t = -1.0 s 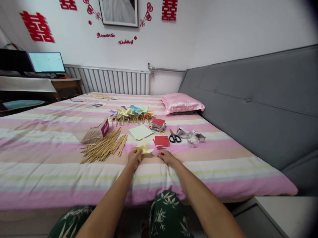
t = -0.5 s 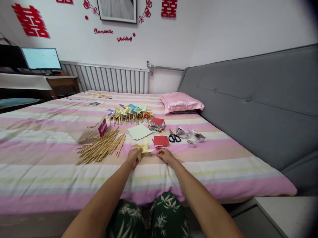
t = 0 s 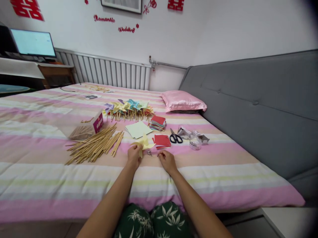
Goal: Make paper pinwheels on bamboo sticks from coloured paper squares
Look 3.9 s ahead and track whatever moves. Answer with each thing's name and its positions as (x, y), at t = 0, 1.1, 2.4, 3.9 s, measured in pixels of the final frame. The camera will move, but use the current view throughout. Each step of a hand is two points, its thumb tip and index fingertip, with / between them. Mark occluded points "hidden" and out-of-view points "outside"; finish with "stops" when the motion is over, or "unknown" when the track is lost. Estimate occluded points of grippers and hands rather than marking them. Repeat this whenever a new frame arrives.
left hand: (145, 145)/(141, 148) (146, 147)/(145, 147) (147, 148)/(145, 151) (148, 150)/(147, 150)
right hand: (161, 155)/(157, 155) (160, 157)/(159, 157) (148, 148)/(148, 148) (148, 150)/(149, 150)

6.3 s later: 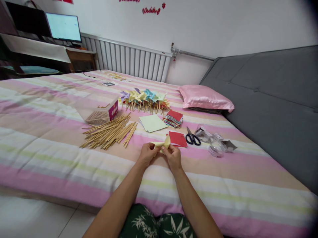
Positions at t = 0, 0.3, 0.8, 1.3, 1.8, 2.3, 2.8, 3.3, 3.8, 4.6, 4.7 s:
yellow paper pinwheel: (163, 143) (164, 143) (163, 143) (164, 143) (165, 146) (168, 144) (174, 144) stops
thin bamboo stick: hidden hidden hidden hidden hidden hidden hidden hidden hidden (128, 127) (145, 129)
left hand: (163, 147)/(160, 149) (163, 147)/(161, 149) (163, 147)/(160, 150) (163, 147)/(159, 149) (164, 148)/(162, 149) (161, 144)/(161, 147) (154, 141)/(154, 143) (117, 131)/(117, 131) (120, 133)/(118, 135) (131, 130)/(131, 133) (145, 134)/(144, 136)
right hand: (162, 147)/(161, 145) (163, 147)/(161, 145) (162, 147)/(161, 145) (163, 146)/(162, 144) (165, 147)/(164, 145) (168, 145)/(167, 144) (174, 145)/(175, 145) stops

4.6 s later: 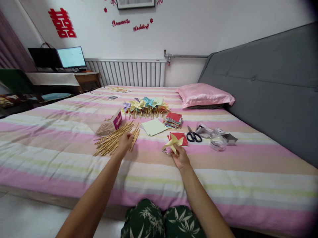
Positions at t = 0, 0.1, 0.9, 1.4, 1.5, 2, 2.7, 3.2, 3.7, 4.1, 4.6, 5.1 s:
thin bamboo stick: (131, 134) (145, 133) (161, 148) stops
left hand: (134, 136)/(134, 139) (146, 138)/(146, 140) (161, 150)/(162, 149) (163, 150)/(164, 150) stops

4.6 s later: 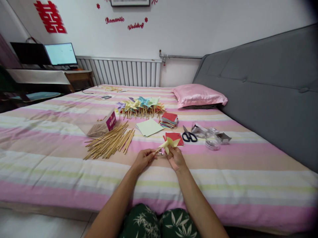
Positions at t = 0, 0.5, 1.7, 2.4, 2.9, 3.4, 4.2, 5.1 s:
yellow paper pinwheel: (169, 143) (169, 144) (169, 144) (168, 145) (168, 145) (163, 139) stops

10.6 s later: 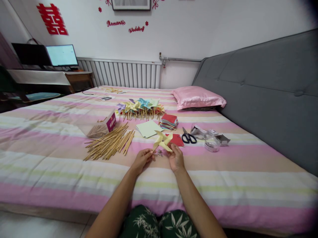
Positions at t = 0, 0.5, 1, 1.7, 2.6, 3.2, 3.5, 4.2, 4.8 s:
right hand: (172, 145)/(171, 143) (168, 147)/(169, 146) (164, 149)/(164, 148) (175, 144)/(174, 145) (165, 149)/(167, 148) (170, 146)/(169, 146) unknown

